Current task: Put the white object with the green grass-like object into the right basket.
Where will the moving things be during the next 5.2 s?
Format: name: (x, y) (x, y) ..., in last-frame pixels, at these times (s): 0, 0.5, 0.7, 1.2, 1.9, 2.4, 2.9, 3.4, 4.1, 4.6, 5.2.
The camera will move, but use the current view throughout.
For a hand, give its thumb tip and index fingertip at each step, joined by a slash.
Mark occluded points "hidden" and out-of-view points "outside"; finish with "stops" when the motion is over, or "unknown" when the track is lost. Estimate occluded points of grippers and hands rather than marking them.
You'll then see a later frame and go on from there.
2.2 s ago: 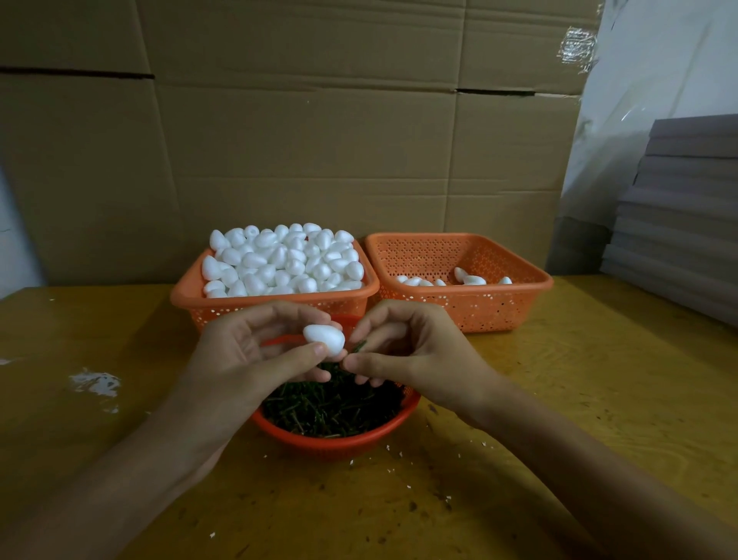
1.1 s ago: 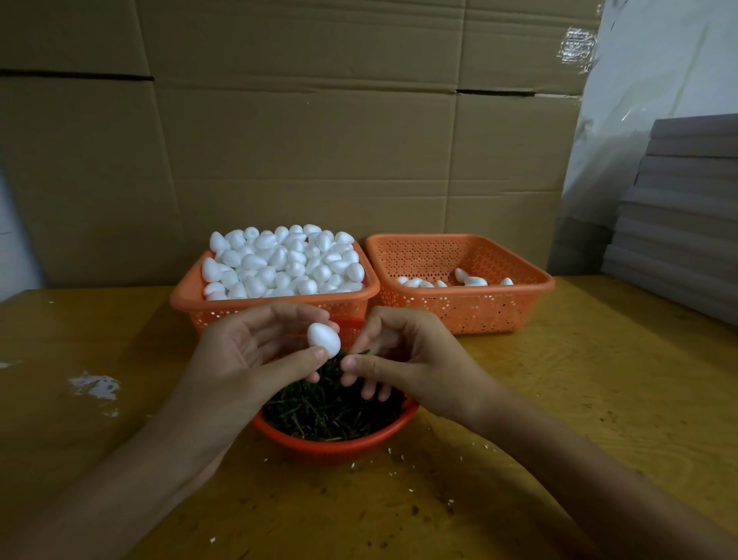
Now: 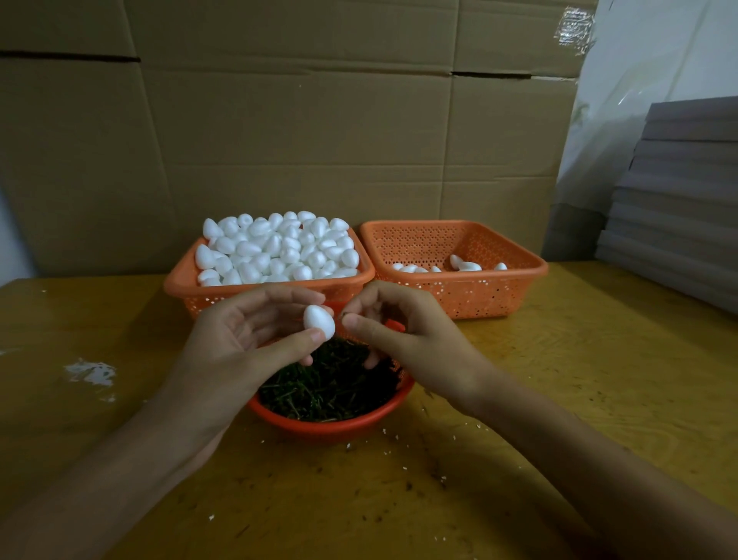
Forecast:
white foam bud: (319, 322) (307, 315) (309, 316) (316, 330) (317, 333) (316, 332) (328, 337) (329, 337) (331, 337) (437, 242) hidden
short green stem: hidden (348, 313) (343, 315) (340, 327) (339, 334) hidden hidden hidden hidden hidden hidden
left hand: (322, 339)/(323, 299) (309, 333)/(302, 299) (310, 335)/(308, 301) (322, 356)/(319, 312) (320, 359)/(315, 318) (321, 355)/(314, 309) (337, 358)/(330, 319) (344, 354)/(330, 316) (345, 356)/(330, 317) (336, 340)/(322, 319) (337, 346)/(328, 330)
right hand: (349, 322)/(348, 324) (357, 318)/(361, 311) (355, 323)/(358, 314) (346, 334)/(342, 327) (344, 342)/(342, 334) (345, 337)/(344, 335) (337, 354)/(337, 344) (336, 355)/(336, 345) (338, 358)/(343, 352) (434, 268)/(437, 271) (470, 261)/(476, 265)

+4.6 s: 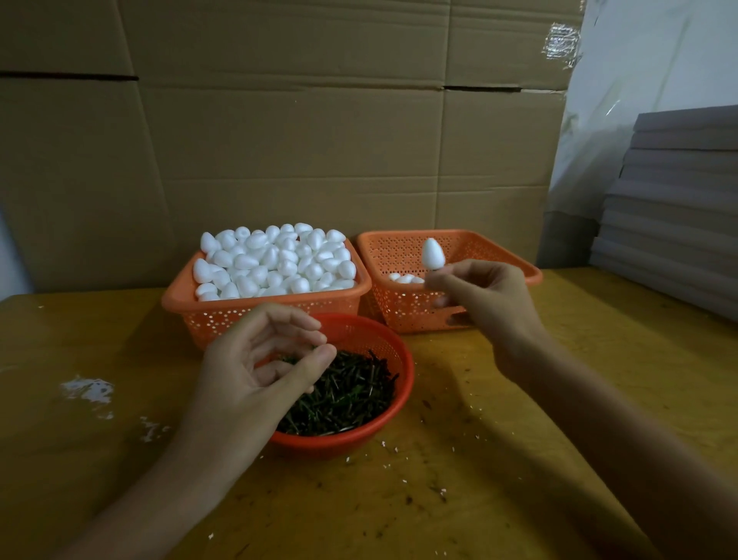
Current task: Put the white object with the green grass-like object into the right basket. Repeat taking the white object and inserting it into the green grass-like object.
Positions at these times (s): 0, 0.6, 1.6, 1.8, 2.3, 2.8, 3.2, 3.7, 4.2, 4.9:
white foam bud: hidden hidden hidden hidden hidden hidden (250, 267) (259, 268) (275, 272) (326, 344)
left hand: (334, 354)/(320, 333) (334, 361)/(326, 345) (337, 363)/(329, 373) (333, 354)/(325, 363) (268, 251)/(261, 262) (266, 280)/(271, 294) (261, 274)/(271, 254) (271, 277)/(266, 262) (285, 285)/(281, 254) (330, 366)/(329, 331)
right hand: (430, 280)/(433, 282) (465, 272)/(471, 275) (319, 399)/(328, 394) (318, 400)/(310, 389) (319, 399)/(323, 404) (319, 397)/(323, 402) (318, 396)/(326, 405) (318, 397)/(325, 405) (319, 400)/(327, 405) (317, 401)/(325, 399)

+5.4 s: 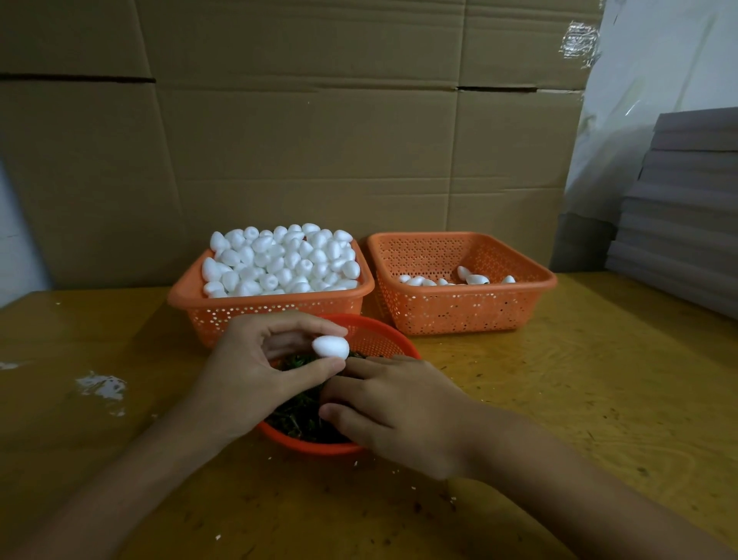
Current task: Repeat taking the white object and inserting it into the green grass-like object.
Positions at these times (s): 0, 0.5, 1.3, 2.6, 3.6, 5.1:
white foam bud: (331, 348) (327, 336) (321, 339) (326, 350) (327, 352) (311, 328)
left hand: (341, 364)/(345, 331) (335, 351)/(336, 294) (322, 364)/(323, 332) (330, 370)/(327, 333) (326, 373)/(333, 344) (313, 338)/(324, 312)
right hand: (324, 406)/(326, 401) (346, 399)/(334, 391) (344, 370)/(334, 382) (342, 377)/(323, 374) (344, 378)/(322, 378) (331, 378)/(344, 368)

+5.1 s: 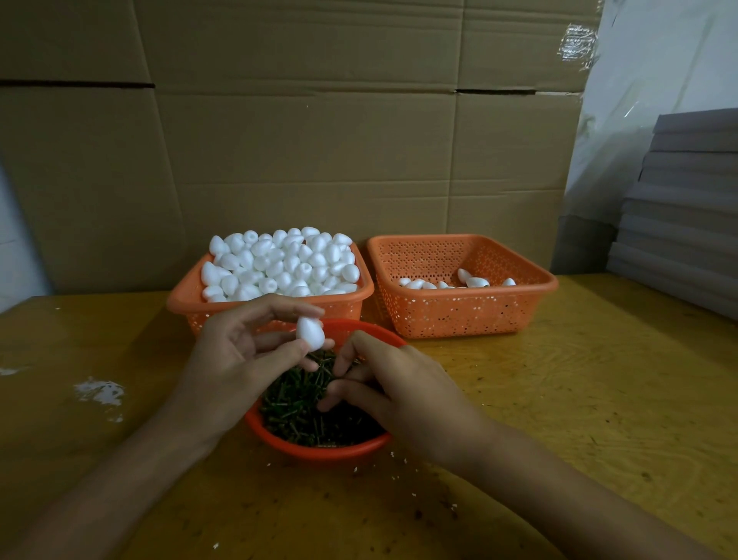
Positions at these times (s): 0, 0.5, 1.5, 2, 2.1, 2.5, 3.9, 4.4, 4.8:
white foam bud: (310, 333) (309, 332) (302, 330) (304, 329) (305, 329) (303, 328) (323, 343) stops
left hand: (312, 343)/(323, 317) (307, 340)/(318, 316) (297, 336)/(307, 314) (298, 336)/(306, 315) (297, 337)/(305, 315) (303, 335)/(303, 313) (318, 356)/(322, 329) (315, 351)/(328, 320) (313, 352)/(329, 322)
right hand: (330, 383)/(343, 373) (335, 379)/(341, 369) (345, 344)/(354, 347) (350, 344)/(357, 342) (350, 345)/(356, 344) (348, 342)/(355, 342) (343, 355)/(361, 346) stops

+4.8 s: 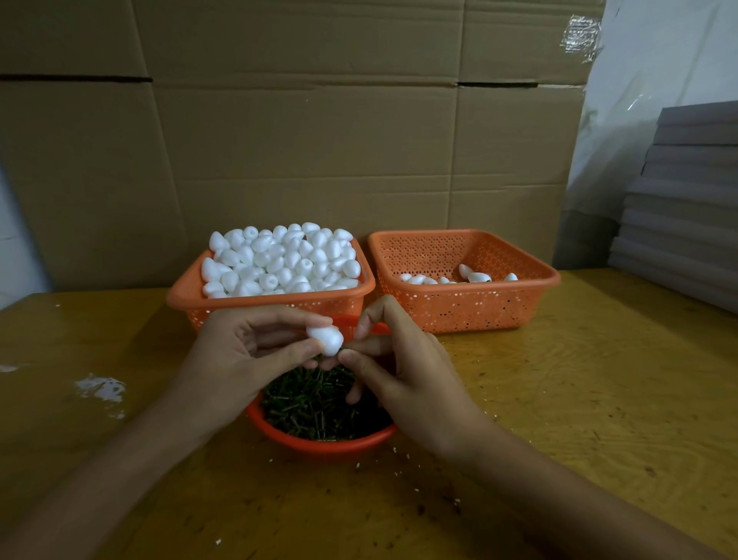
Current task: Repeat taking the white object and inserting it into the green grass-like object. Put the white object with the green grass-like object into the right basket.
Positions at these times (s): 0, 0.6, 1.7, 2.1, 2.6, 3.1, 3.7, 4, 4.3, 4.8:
white foam bud: hidden hidden hidden hidden hidden hidden hidden (264, 271) (303, 327) (309, 342)
left hand: (315, 347)/(330, 317) (331, 356)/(329, 308) (348, 378)/(354, 400) (339, 378)/(344, 330) (341, 378)/(350, 326) (293, 287)/(271, 306) (262, 291)/(265, 289) (271, 281)/(270, 250) (320, 340)/(302, 301) (315, 366)/(313, 324)
right hand: (345, 352)/(365, 341) (340, 355)/(356, 332) (492, 274)/(487, 252) (348, 384)/(358, 398) (348, 383)/(356, 393) (343, 385)/(348, 392) (343, 385)/(351, 393) (343, 385)/(349, 393) (337, 394)/(348, 392) (339, 393)/(354, 389)

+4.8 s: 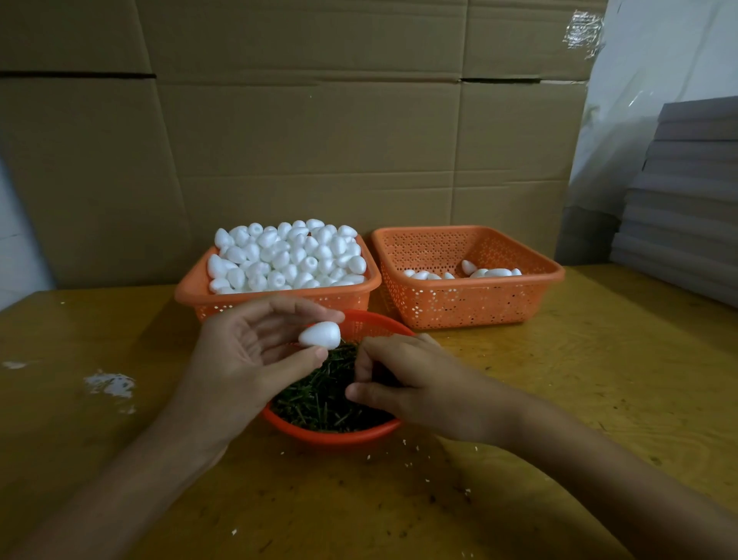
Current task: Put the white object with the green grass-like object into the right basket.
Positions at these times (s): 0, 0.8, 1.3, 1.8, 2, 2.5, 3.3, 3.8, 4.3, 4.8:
white foam bud: (321, 336) (323, 335) (325, 338) (332, 347) (333, 349) (333, 352) (336, 357) (342, 363) (342, 362) (336, 351)
left hand: (327, 360)/(324, 318) (324, 359)/(319, 328) (328, 364)/(325, 331) (331, 373)/(326, 340) (332, 375)/(327, 342) (341, 375)/(329, 317) (343, 382)/(342, 341) (354, 386)/(343, 340) (351, 387)/(343, 348) (349, 373)/(340, 324)
right hand: (349, 386)/(364, 382) (358, 405)/(345, 397) (356, 405)/(343, 399) (354, 408)/(342, 402) (354, 409)/(343, 402) (355, 407)/(344, 399) (365, 397)/(343, 397) stops

